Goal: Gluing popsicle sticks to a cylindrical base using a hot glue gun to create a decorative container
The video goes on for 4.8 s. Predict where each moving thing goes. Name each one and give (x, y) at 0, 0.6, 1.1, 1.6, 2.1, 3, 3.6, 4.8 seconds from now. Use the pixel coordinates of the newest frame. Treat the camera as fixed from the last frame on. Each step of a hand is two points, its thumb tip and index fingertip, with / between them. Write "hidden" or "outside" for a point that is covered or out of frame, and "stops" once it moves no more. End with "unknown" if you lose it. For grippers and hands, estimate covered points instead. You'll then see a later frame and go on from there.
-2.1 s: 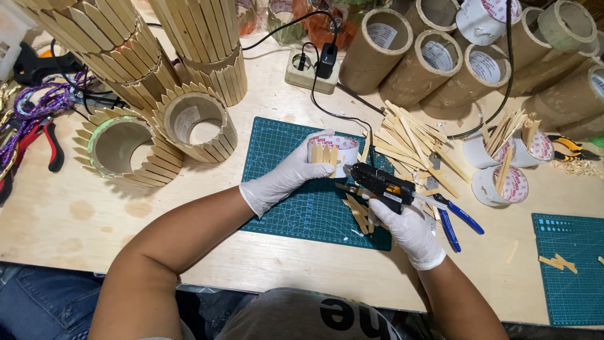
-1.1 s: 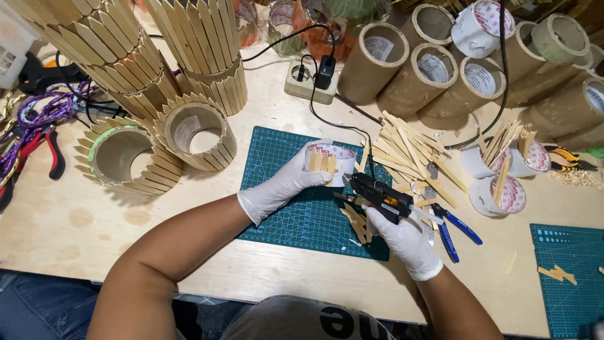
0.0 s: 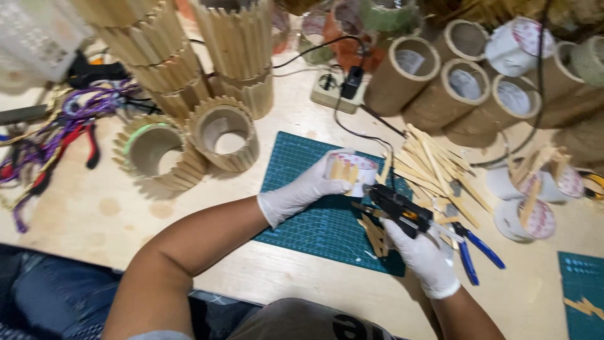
black hot glue gun with orange trigger: (401, 208) (398, 204) (399, 204) (400, 205) (398, 203) (446, 42) (437, 56) (437, 56)
left hand: (348, 187)/(351, 154) (355, 186)/(354, 149) (355, 186)/(354, 148) (354, 187)/(353, 149) (354, 186)/(353, 149) (351, 181)/(347, 140) stops
right hand: (385, 220)/(391, 190) (389, 212)/(392, 204) (384, 212)/(382, 226) (377, 210)/(378, 217) (370, 215)/(375, 214) (443, 65)/(450, 48) (401, 219)/(384, 208) (383, 210)/(390, 169)

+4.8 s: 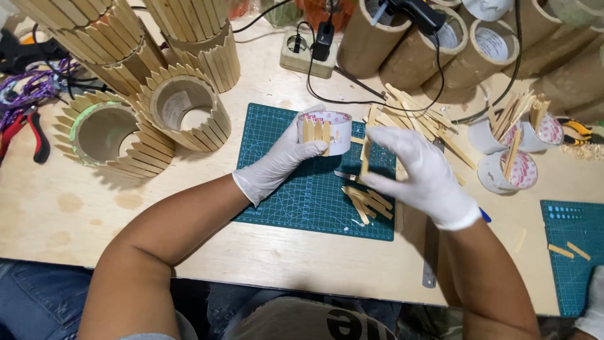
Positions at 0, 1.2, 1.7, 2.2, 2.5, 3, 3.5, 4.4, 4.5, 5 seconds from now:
short pointed popsicle stick: (365, 159) (337, 140) (336, 141) (336, 143) (336, 143) (336, 144) (335, 145) (340, 142) (339, 141) (333, 144)
left hand: (331, 147)/(322, 106) (332, 150)/(324, 109) (331, 151)/(324, 110) (331, 152)/(324, 112) (331, 153)/(323, 111) (332, 155)/(325, 112) (330, 153)/(325, 113) (328, 152)/(311, 95) (328, 151)/(310, 94) (331, 159)/(320, 104)
right hand: (366, 177)/(369, 131) (332, 154)/(341, 114) (329, 154)/(339, 119) (327, 158)/(338, 117) (326, 156)/(336, 118) (324, 159)/(335, 120) (325, 165)/(334, 121) (333, 158)/(347, 123) (332, 156)/(346, 123) (331, 156)/(338, 124)

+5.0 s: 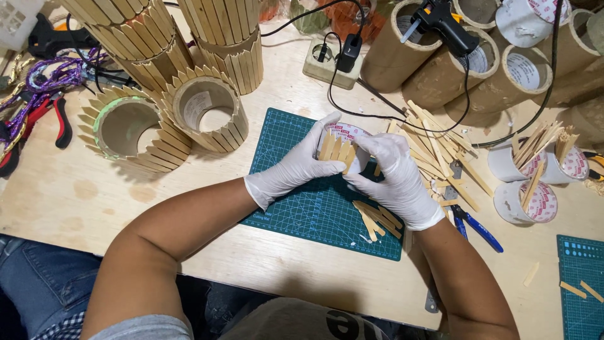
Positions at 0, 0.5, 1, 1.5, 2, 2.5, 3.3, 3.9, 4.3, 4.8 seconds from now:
black hot glue gun with orange trigger: (444, 24) (444, 24) (439, 14) (483, 28) (416, 178) (395, 187) (401, 196) (397, 194) stops
left hand: (345, 172)/(339, 115) (346, 176)/(338, 119) (346, 170)/(338, 117) (347, 166)/(338, 116) (344, 162)/(338, 124) (344, 164)/(340, 125) (343, 171)/(343, 130) stops
right hand: (345, 170)/(356, 139) (339, 175)/(349, 138) (447, 38)/(468, 6) (484, 57)/(473, 16) (397, 198)/(398, 184) (378, 206)/(377, 204) (385, 215)/(378, 205) (378, 211)/(371, 203) (378, 209)/(370, 203) (370, 205)/(363, 202)

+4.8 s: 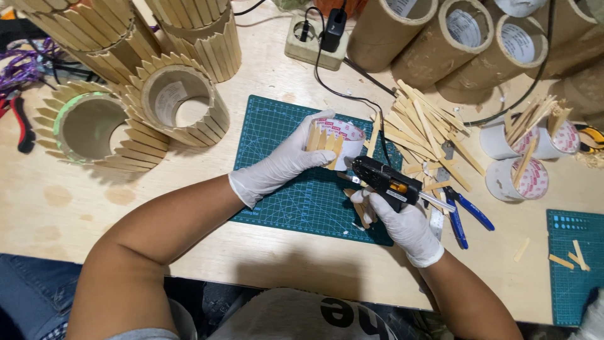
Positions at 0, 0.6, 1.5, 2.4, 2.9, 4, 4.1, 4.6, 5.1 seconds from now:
black hot glue gun with orange trigger: (386, 180) (386, 180) (388, 179) (386, 180) (385, 179) (442, 30) (439, 0) stops
left hand: (334, 157)/(331, 114) (334, 159)/(331, 114) (334, 158)/(332, 115) (334, 157)/(332, 113) (335, 155)/(332, 112) (327, 148)/(324, 107) (328, 149)/(326, 107) (333, 149)/(326, 104) (330, 145)/(324, 104)
right hand: (362, 193)/(355, 189) (363, 194)/(355, 198) (361, 190)/(350, 198) (368, 191)/(359, 195) (363, 190)/(355, 196) (433, 63)/(422, 59) (440, 29)/outside (394, 135)/(388, 126) (380, 176)/(369, 164)

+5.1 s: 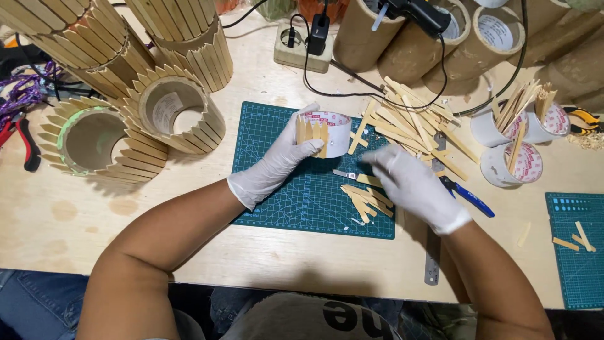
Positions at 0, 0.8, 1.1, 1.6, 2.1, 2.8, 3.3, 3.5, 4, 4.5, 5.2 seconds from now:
white tape core partly covered with popsicle sticks: (324, 134) (322, 133) (323, 134) (323, 134) (325, 138) (327, 144) (327, 142) (327, 142) (330, 146) (354, 136) (448, 145)
short pointed popsicle stick: (324, 141) (323, 139) (323, 140) (323, 141) (323, 144) (319, 145) (318, 143) (318, 143) (324, 149) (351, 140) (448, 156)
short pointed popsicle stick: (359, 139) (356, 135) (356, 136) (359, 134) (355, 138) (355, 141) (355, 140) (355, 140) (361, 143) (394, 142) (501, 195)
left hand: (324, 143)/(315, 106) (324, 143)/(316, 105) (324, 143)/(316, 105) (324, 144)/(315, 105) (324, 144)/(320, 107) (320, 141)/(333, 117) (321, 141)/(334, 115) (322, 141)/(334, 113) (326, 150)/(336, 116) (358, 145)/(361, 100) (456, 188)/(439, 51)
right hand: (375, 170)/(363, 159) (354, 141)/(353, 132) (356, 144)/(354, 136) (365, 138)/(361, 137) (364, 132)/(366, 113) (353, 130)/(352, 124) (350, 152)/(350, 127) (360, 136)/(350, 123) (362, 147)/(355, 132) (387, 168)/(389, 111) (458, 189)/(538, 175)

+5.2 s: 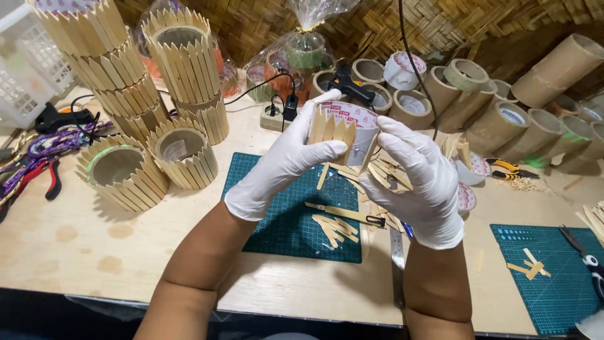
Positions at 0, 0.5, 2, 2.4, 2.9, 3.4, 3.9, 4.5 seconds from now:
left hand: (342, 147)/(338, 94) (344, 148)/(333, 96) (353, 154)/(338, 97) stops
right hand: (361, 168)/(383, 138) (360, 165)/(378, 133) (351, 171)/(365, 127) stops

